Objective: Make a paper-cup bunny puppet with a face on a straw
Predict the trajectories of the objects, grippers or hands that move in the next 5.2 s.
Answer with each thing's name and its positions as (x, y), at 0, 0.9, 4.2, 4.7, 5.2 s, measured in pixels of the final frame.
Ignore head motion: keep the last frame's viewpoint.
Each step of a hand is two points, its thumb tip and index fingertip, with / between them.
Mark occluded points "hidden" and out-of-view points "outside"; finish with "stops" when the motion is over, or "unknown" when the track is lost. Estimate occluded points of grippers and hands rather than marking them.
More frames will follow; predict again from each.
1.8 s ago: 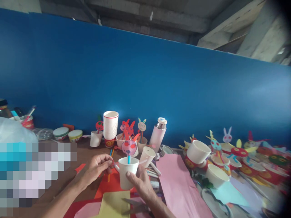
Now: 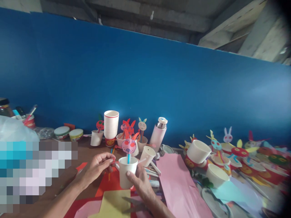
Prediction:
white paper-cup puppet with pink bunny face on a blue straw: (128, 171) (129, 170) (118, 172) (116, 168) (114, 165)
left hand: (115, 159)/(115, 160) (110, 154)/(111, 156) unknown

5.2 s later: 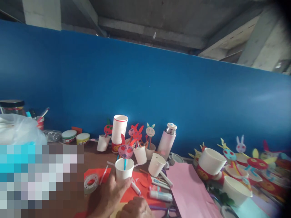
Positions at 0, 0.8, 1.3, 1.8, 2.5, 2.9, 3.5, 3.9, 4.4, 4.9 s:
white paper-cup puppet with pink bunny face on a blue straw: (124, 171) (123, 165) (123, 163) (124, 162) (130, 167) (133, 166) (134, 166) (133, 164) (131, 161) (131, 161)
left hand: (131, 176)/(125, 172) (127, 169)/(125, 165) (127, 168)/(123, 164) (127, 168)/(124, 162) (132, 173)/(129, 163) (123, 166)/(121, 159) (123, 169)/(124, 164) (123, 170)/(124, 166) (125, 170)/(127, 163) (123, 168)/(124, 164)
right hand: (131, 196)/(124, 192) (139, 179)/(134, 183) (134, 179)/(133, 175) (134, 179)/(131, 179) (133, 176)/(133, 169) (134, 177)/(137, 169) (135, 176)/(139, 169) (136, 177)/(140, 166) (138, 177)/(140, 168) (143, 171)/(141, 174)

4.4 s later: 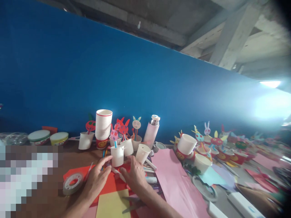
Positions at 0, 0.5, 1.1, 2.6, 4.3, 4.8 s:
roll of clear tape: (73, 183) (73, 183) (73, 183) (73, 183) (73, 184) (86, 179)
left hand: (111, 164)/(113, 157) (109, 162)/(110, 159) (120, 172)/(121, 173) (104, 153)/(105, 154) (79, 172)/(78, 174) unknown
right hand: (125, 169)/(126, 160) (129, 162)/(128, 165) (142, 168)/(139, 170) (152, 185)/(148, 181) unknown

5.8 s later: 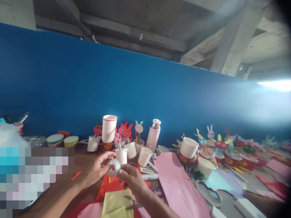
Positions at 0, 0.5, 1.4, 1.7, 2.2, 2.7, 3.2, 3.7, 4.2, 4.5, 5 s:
roll of clear tape: (114, 168) (116, 171) (120, 164) (121, 166) (122, 164) (121, 166) (125, 166) (125, 168) (124, 169) (123, 166) (123, 166)
left hand: (114, 163)/(115, 156) (115, 166)/(120, 163) (122, 165)/(125, 155) (120, 160)/(123, 156) (122, 166)/(124, 158) (120, 160)/(122, 157) (124, 166)/(125, 162) (124, 164)/(124, 164) (123, 163)/(124, 163) (124, 166)/(122, 159) (122, 168)/(121, 161)
right hand: (118, 170)/(117, 173) (116, 179)/(116, 176) (122, 174)/(121, 172) (122, 175)/(121, 172) (122, 172)/(121, 172) (121, 175)/(119, 172) (124, 173)/(124, 174) (125, 175)/(123, 175) (124, 176)/(122, 173) (124, 171)/(122, 171) (124, 172)/(123, 171)

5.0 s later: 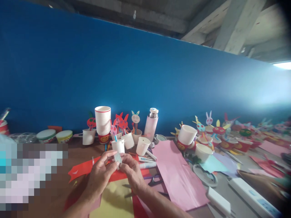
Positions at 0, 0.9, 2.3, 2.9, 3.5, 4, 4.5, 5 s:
left hand: (118, 160)/(117, 153) (119, 158)/(118, 150) (119, 168)/(121, 162) (121, 167)/(120, 153) stops
right hand: (119, 164)/(119, 163) (121, 164)/(118, 163) (122, 161)/(121, 165) (124, 163)/(122, 162) (125, 166)/(122, 165) (126, 166)/(122, 163) (127, 167)/(124, 164) (127, 164)/(124, 163)

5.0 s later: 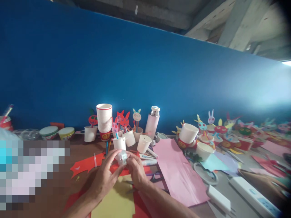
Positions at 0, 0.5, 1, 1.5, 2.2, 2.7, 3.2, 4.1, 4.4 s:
right hand: (128, 161)/(125, 160) (129, 165)/(125, 160) (127, 163)/(124, 158) (126, 164)/(123, 159) (126, 167)/(122, 158) (126, 166)/(122, 159) (127, 164)/(123, 159) (127, 163)/(123, 159) (127, 167)/(123, 160)

